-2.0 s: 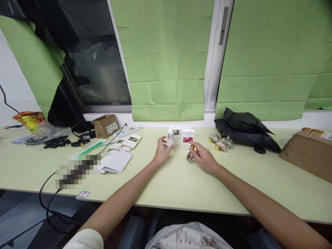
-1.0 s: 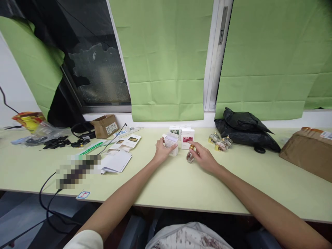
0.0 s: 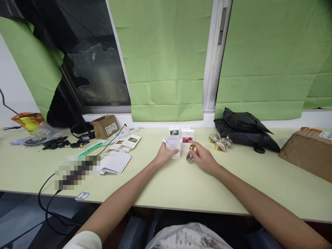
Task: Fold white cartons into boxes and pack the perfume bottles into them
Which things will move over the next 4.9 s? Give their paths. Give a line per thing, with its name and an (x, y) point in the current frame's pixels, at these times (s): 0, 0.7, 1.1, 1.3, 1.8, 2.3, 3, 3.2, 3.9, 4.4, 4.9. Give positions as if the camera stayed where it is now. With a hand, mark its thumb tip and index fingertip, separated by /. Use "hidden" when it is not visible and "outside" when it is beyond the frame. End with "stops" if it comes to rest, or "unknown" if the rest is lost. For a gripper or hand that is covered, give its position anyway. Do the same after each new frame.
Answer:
white perfume carton with red flower picture: (173, 147) (174, 148) (176, 149) (175, 149) (176, 149) (177, 150) (178, 151) (178, 152) (181, 153) stops
left hand: (180, 149)/(173, 142) (179, 149)/(174, 143) (180, 150)/(175, 143) (180, 150)/(175, 143) (180, 150)/(176, 143) (181, 151)/(178, 144) (182, 152)/(180, 145) (184, 154)/(182, 146) (185, 161)/(182, 146) (186, 162)/(183, 145) (185, 159)/(181, 145)
right hand: (192, 150)/(189, 142) (192, 150)/(190, 142) (193, 149)/(191, 145) (191, 150)/(195, 151) (190, 150)/(198, 154) (189, 151)/(202, 156) (191, 149)/(199, 154) (191, 151)/(193, 152) (190, 152)/(188, 150) (189, 155)/(188, 152) (188, 163)/(188, 155)

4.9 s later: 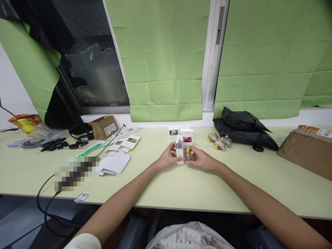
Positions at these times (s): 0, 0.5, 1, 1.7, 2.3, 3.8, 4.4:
white perfume carton with red flower picture: (180, 152) (179, 151) (179, 150) (183, 152) (183, 154) (181, 154) (182, 159)
round glass perfume bottle with gold cap: (188, 155) (189, 155) (190, 151) (194, 144) (192, 146) (188, 144) (188, 148)
left hand: (184, 159)/(180, 144) (184, 158)/(180, 144) (181, 151)/(178, 143) (185, 160)/(183, 143) (188, 161)/(186, 149) (184, 153)/(182, 149) (186, 154)/(186, 154)
right hand: (188, 163)/(188, 155) (189, 162)/(189, 156) (188, 157)/(192, 151) (191, 149)/(194, 137) (189, 152)/(189, 144) (193, 143)/(193, 145) (196, 141)/(194, 139)

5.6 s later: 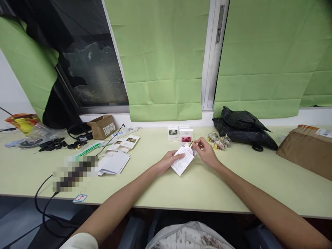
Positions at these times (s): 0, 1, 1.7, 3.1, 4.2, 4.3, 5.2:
right hand: (194, 144)/(194, 144) (190, 147)/(191, 145) (190, 147)/(191, 144) (189, 149)/(190, 145) (189, 150)/(193, 147) (189, 150)/(194, 148) (191, 145)/(193, 147)

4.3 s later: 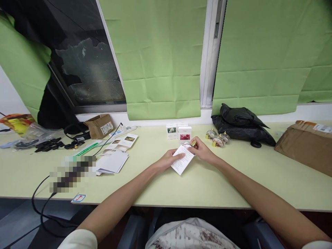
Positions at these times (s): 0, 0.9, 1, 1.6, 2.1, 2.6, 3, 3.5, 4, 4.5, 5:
right hand: (188, 148)/(192, 145) (190, 143)/(191, 145) (190, 142)/(191, 145) (188, 148)/(191, 145) (192, 144)/(193, 139) (192, 142)/(191, 137) (192, 142)/(187, 137) (192, 142)/(190, 141) (191, 143)/(191, 144) (192, 143)/(188, 142) (191, 144)/(189, 146)

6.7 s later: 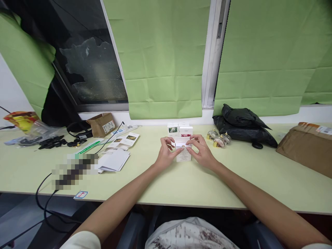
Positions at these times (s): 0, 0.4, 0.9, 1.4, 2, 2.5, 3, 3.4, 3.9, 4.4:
left hand: (182, 149)/(171, 143) (182, 150)/(176, 145) (182, 150)/(178, 145) (182, 150)/(178, 145) (180, 148)/(179, 146) (176, 145)/(176, 142) (177, 146)/(180, 144) (177, 146)/(181, 144) (180, 148)/(182, 145) (180, 148)/(181, 146)

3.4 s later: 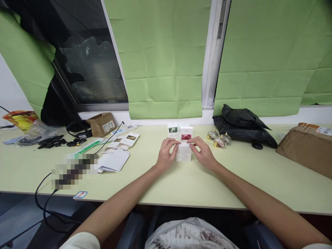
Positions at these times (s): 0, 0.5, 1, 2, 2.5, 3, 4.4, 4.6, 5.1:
white perfume carton with red flower picture: (184, 152) (184, 152) (184, 152) (183, 151) (184, 150) (184, 151) (176, 146) (172, 142) (173, 140)
left hand: (177, 146)/(181, 144) (180, 148)/(182, 146) (180, 148)/(181, 146) (180, 149)/(178, 140) (182, 152)/(177, 148) (182, 152)/(177, 149) (178, 151)/(174, 143) (173, 146)/(169, 140) (171, 144)/(168, 142)
right hand: (192, 145)/(187, 143) (190, 146)/(187, 146) (190, 147)/(188, 145) (186, 154)/(185, 146) (189, 150)/(187, 143) (189, 149)/(188, 142) (188, 154)/(186, 149) stops

